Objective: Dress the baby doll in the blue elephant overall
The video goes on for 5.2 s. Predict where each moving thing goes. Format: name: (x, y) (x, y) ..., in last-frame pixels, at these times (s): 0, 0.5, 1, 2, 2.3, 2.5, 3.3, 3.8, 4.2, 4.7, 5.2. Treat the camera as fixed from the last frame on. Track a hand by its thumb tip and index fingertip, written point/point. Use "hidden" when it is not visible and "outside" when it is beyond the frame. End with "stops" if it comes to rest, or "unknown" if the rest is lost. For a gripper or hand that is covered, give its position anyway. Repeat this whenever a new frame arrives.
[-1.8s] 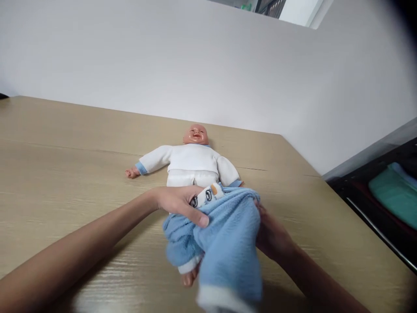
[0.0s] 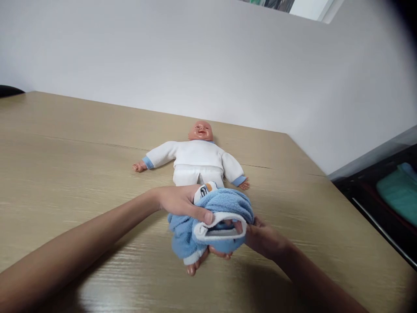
blue elephant overall: (212, 222) (212, 232) (212, 224) (219, 243) (217, 246) (219, 248) (209, 225) (202, 222) (197, 215) (198, 210) (195, 204)
left hand: (215, 223)/(214, 230) (220, 238)/(219, 235) (219, 226)/(221, 229) (217, 235)/(229, 224) (213, 242)/(216, 226) (214, 247)/(213, 223) (210, 234)/(216, 209) (203, 233)/(206, 205) (183, 207)/(190, 194) (178, 189)/(185, 187) (173, 174)/(173, 180)

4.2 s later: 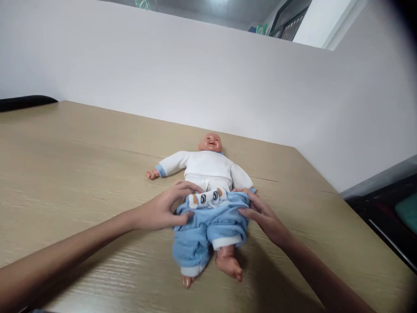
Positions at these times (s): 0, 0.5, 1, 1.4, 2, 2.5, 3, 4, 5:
blue elephant overall: (208, 224) (208, 219) (206, 213) (204, 202) (205, 207) stops
left hand: (195, 215)/(202, 203) (190, 197)/(196, 195) (186, 182)/(186, 188) (198, 163)/(194, 169) (185, 168)/(189, 172) (181, 182)/(188, 180) (188, 175)/(192, 171) (185, 176)/(191, 173) (182, 172)/(185, 172)
right hand: (238, 209)/(232, 197) (233, 199)/(226, 190) (237, 202)/(228, 195) (224, 171)/(223, 174) (234, 174)/(225, 176) (231, 196)/(225, 186) (234, 180)/(223, 184) (233, 182)/(228, 182) (239, 184)/(239, 186)

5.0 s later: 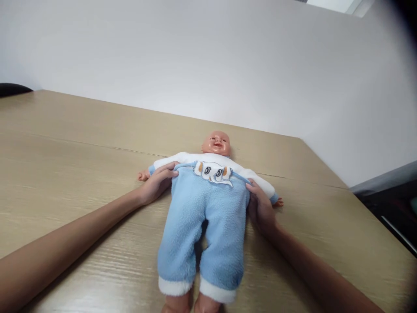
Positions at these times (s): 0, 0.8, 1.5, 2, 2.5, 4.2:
left hand: (180, 174)/(183, 173) (183, 166)/(180, 169) (178, 166)/(178, 164) (177, 173)/(177, 169) (169, 161)/(169, 160) (202, 146)/(204, 147)
right hand: (246, 185)/(245, 187) (240, 171)/(243, 176) (179, 165)/(171, 163) (189, 150)/(182, 145) (186, 155)/(189, 160) (202, 152)/(207, 155)

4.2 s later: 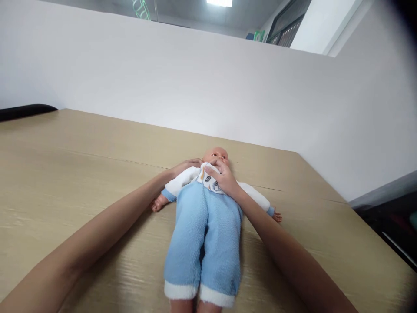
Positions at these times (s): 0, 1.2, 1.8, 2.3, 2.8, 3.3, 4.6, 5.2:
left hand: (204, 160)/(205, 161) (190, 200)/(182, 190) (187, 198)/(176, 185) (202, 177)/(204, 174) (246, 189)/(244, 187) (248, 193)/(251, 191) (234, 173)/(232, 172) (227, 172)/(228, 168)

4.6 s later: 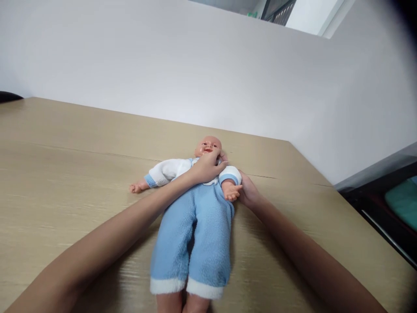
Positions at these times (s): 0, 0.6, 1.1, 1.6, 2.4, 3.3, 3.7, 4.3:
baby doll in white top: (201, 190) (200, 187) (200, 187) (200, 187) (203, 188) (201, 188) (199, 188) (186, 177)
blue elephant overall: (196, 220) (196, 221) (196, 221) (196, 219) (196, 219) (194, 221) (191, 222) (177, 219)
left hand: (227, 162)/(225, 162) (220, 161)/(221, 157) (224, 165)/(222, 161) (221, 165)/(221, 161) (234, 181)/(227, 180) (238, 187)/(241, 175) (233, 163)/(232, 151) (186, 132)/(195, 137)

